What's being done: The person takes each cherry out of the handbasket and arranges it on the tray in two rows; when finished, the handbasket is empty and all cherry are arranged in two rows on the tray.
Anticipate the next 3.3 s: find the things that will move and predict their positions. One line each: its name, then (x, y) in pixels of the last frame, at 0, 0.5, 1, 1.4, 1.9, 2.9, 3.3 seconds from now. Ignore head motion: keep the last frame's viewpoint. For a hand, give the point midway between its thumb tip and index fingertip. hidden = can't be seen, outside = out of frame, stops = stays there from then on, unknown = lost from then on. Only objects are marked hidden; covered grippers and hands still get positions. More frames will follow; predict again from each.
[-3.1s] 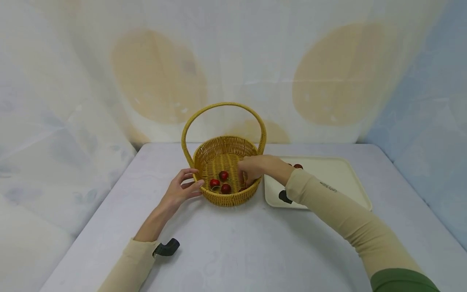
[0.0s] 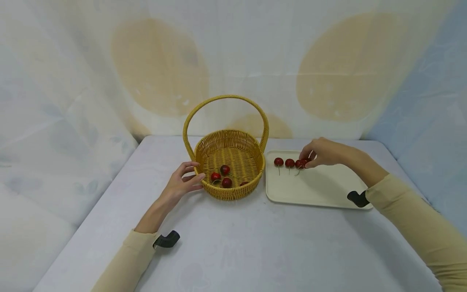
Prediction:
right hand: (304, 165) (311, 167) (310, 166) (310, 165) (305, 157) (262, 159) (249, 163)

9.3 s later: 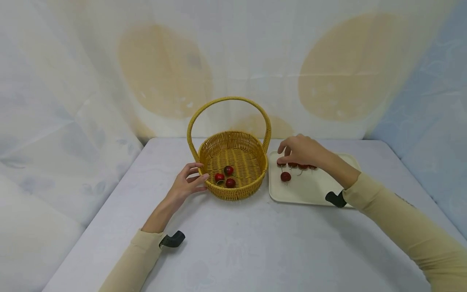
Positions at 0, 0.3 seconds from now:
right hand: (280, 159) (264, 159)

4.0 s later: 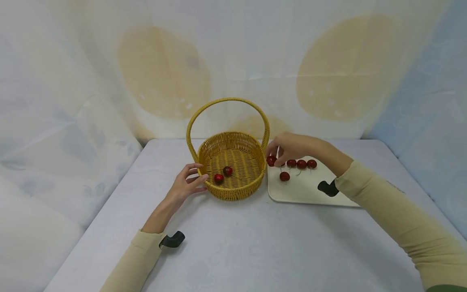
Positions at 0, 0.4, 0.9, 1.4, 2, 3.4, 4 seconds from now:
red cherry: (271, 161) (285, 165) (299, 174) (297, 176) stops
right hand: (272, 162) (285, 168) (298, 178) (298, 178) (298, 176) (283, 164) (249, 159)

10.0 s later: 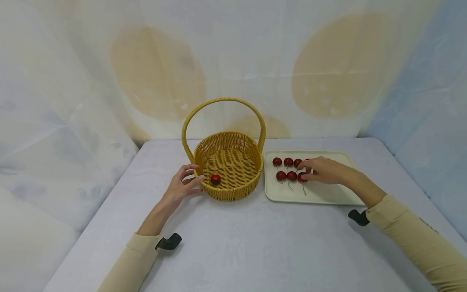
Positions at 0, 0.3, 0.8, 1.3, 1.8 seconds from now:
right hand: (300, 174) (302, 169) (286, 159) (265, 158) (246, 162)

